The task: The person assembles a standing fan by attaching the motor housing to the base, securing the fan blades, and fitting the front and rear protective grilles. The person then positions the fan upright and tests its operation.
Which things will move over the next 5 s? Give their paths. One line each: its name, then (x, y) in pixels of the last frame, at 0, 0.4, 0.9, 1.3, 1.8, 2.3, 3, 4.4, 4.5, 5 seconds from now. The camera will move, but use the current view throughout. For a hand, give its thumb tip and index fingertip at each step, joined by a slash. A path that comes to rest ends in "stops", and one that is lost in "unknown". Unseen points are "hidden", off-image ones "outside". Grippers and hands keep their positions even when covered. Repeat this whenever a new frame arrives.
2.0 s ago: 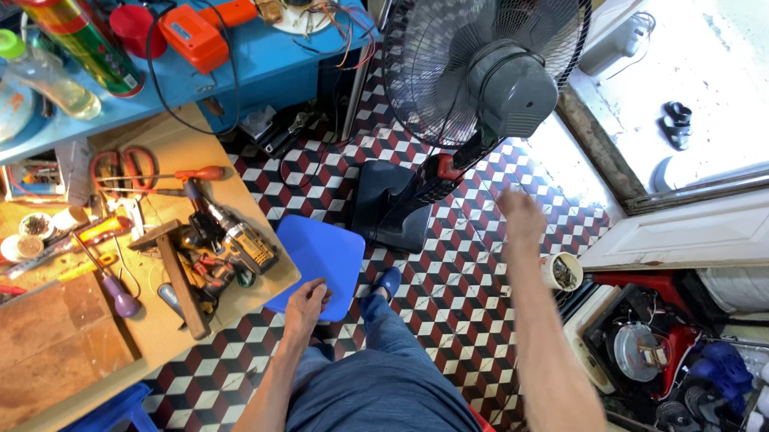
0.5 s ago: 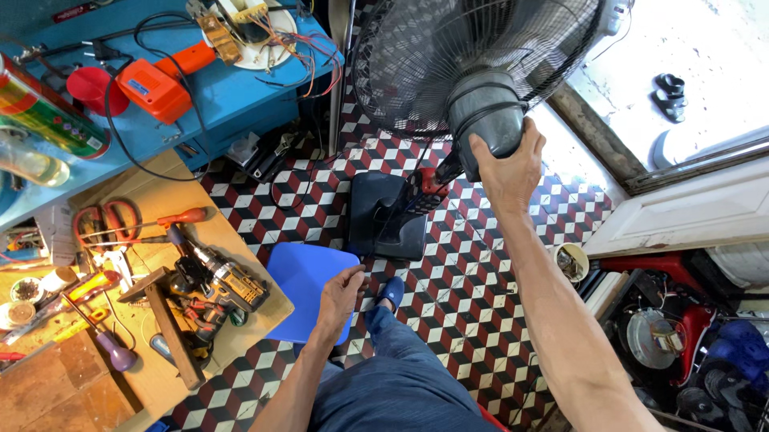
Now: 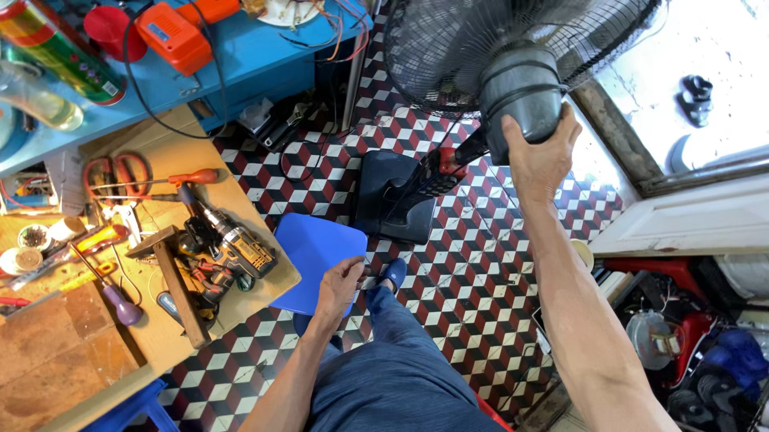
black fan power cord: (519, 89) (518, 76) (513, 74) (516, 84) (518, 75) (518, 70) (507, 48) (449, 235) (456, 240) (535, 229)
left hand: (360, 264)/(365, 258) (362, 270)/(366, 265) (362, 277)/(366, 271) (362, 281)/(365, 274) (351, 291)/(353, 285) (353, 291)/(356, 284) (439, 260)/(438, 252) (471, 247)/(460, 250) (464, 251)/(459, 255) (547, 230)/(535, 228)
right hand: (507, 121)/(567, 103) (505, 112)/(567, 94) (505, 110)/(569, 93) (507, 124)/(569, 106) (511, 111)/(569, 94) (507, 106)/(567, 88) (564, 119)/(582, 102) (558, 216)/(550, 207) (558, 216)/(548, 205) (563, 229)/(549, 223)

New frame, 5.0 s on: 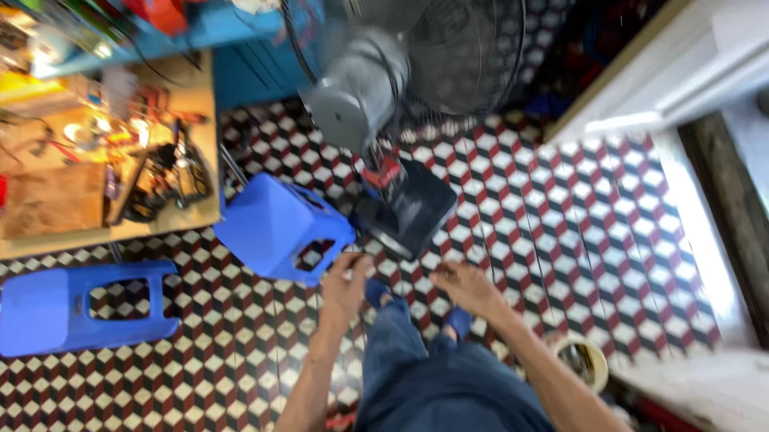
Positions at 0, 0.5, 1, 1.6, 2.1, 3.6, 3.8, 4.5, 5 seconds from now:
black fan power cord: (358, 250) (284, 178) (300, 259) (392, 279) (395, 273) (402, 288) (395, 290) (387, 275) (391, 265)
left hand: (367, 255)/(367, 251) (254, 152)/(269, 138) (308, 275)/(322, 277) (366, 265)/(379, 267) (372, 263)/(378, 263) (381, 264)/(387, 261) (376, 268)/(382, 263) (370, 258)/(375, 247) (370, 231)/(362, 218)
right hand: (430, 276)/(438, 268) (459, 259)/(465, 251) (422, 262)/(427, 246) (429, 291)/(419, 284) (422, 286)/(415, 284) (423, 310)/(419, 299) (418, 310)/(413, 298) (417, 309)/(411, 293) (418, 303)/(419, 289)

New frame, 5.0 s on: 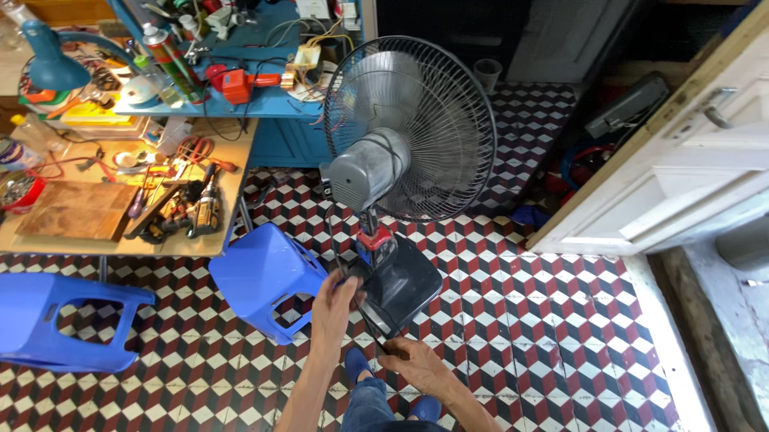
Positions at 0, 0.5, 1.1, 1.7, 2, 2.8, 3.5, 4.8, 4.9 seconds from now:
black fan power cord: (363, 317) (327, 236) (404, 170) (413, 190) (419, 186) (396, 273) (379, 293) (422, 311) (407, 312)
left hand: (351, 281)/(347, 271) (319, 228)/(315, 219) (345, 158)/(358, 160) (348, 166)/(358, 154) (354, 180)/(366, 174) (332, 246)/(332, 235) (317, 304)/(320, 295) (367, 298)/(369, 287) (360, 297)/(360, 287)
right hand: (381, 357)/(385, 348) (385, 301)/(388, 292) (387, 155)/(398, 152) (382, 150)/(395, 154) (381, 154)/(394, 149) (373, 213)/(379, 212) (394, 221)/(383, 227) (388, 253)/(391, 241) (378, 215)/(382, 205)

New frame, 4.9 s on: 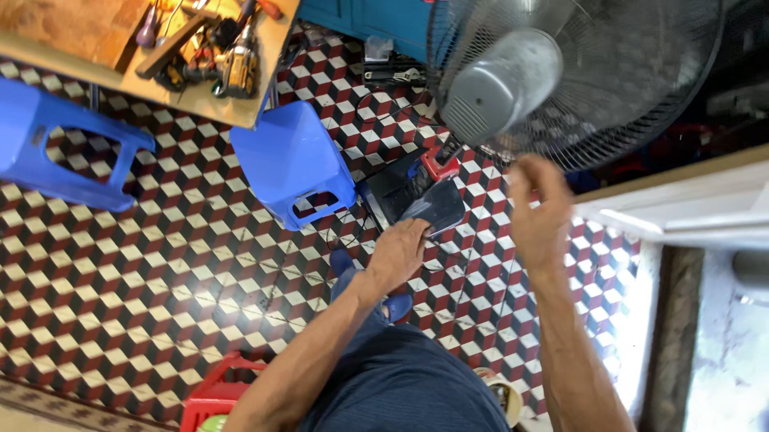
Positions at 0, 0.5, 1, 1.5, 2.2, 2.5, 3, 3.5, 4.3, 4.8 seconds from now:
black standing fan: (505, 86) (511, 92) (512, 82) (503, 81) (507, 86) (514, 81) (521, 78) (517, 80) (499, 96) (504, 89)
black fan power cord: (447, 252) (395, 280) stops
left hand: (425, 238)/(427, 226) (457, 173)/(440, 142) (468, 144)/(450, 127) (471, 143)/(451, 129) (471, 142)/(453, 129) (464, 150)/(446, 135) (461, 150)/(446, 138) (460, 152)/(445, 139) (468, 161)/(439, 145) (482, 173)/(449, 152)
right hand: (515, 168)/(519, 154) (492, 45)/(488, 38) (501, 53)/(482, 47) (494, 61)/(475, 65) (473, 83)/(463, 72) (485, 70)/(471, 63) (486, 78)/(477, 58) (480, 81)/(474, 61) (483, 80)/(473, 66) (500, 65)/(483, 61)

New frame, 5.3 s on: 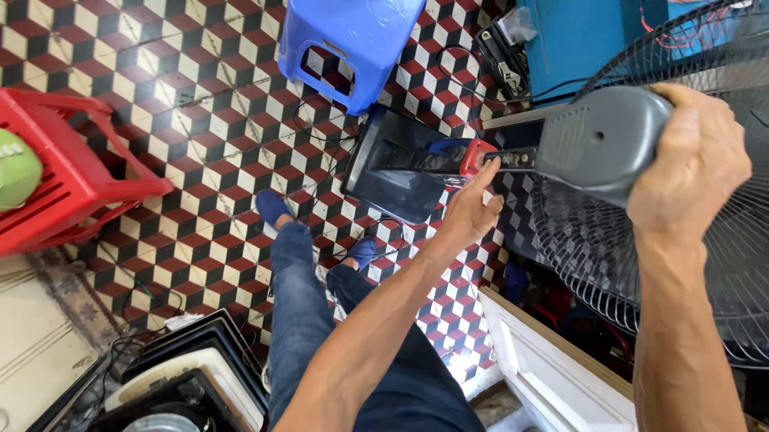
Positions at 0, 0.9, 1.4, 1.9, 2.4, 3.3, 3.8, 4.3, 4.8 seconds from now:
black standing fan: (595, 150) (605, 144) (607, 140) (614, 145) (614, 141) (604, 147) (605, 147) (600, 149) (629, 166)
left hand: (500, 200)/(494, 157) (496, 205)/(493, 168) (511, 202)/(517, 152) (512, 200)/(520, 153) (510, 205)/(519, 155) (510, 198)/(509, 152) (507, 199)/(515, 155) (457, 220)/(455, 183) (477, 245)/(481, 203)
right hand: (691, 128)/(660, 108) (698, 127)/(663, 106) (701, 121)/(663, 99) (698, 123)/(663, 99) (703, 120)/(669, 99) (699, 124)/(668, 100) (700, 122)/(666, 100) (694, 115)/(670, 94) (756, 125)/(737, 99)

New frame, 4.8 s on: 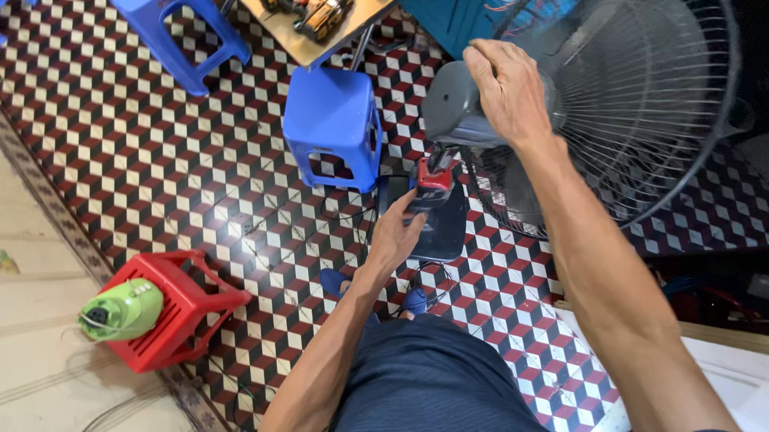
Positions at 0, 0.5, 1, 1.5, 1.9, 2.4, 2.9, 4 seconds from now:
black standing fan: (493, 114) (505, 114) (510, 111) (502, 108) (493, 108) (484, 105) (504, 103) (496, 108)
left hand: (423, 216)/(415, 187) (426, 186)/(408, 161) (478, 72)/(448, 77) (454, 78)/(433, 80) (436, 85)/(422, 85) (418, 95)/(410, 87) (461, 123)/(454, 51) (448, 104)/(448, 54)
right hand: (473, 52)/(474, 45) (589, 249)/(571, 233) (651, 109)/(720, 98) (631, 101)/(735, 76) (608, 107)/(721, 76) (579, 101)/(701, 57) (623, 106)/(728, 74) (564, 220)/(618, 222)

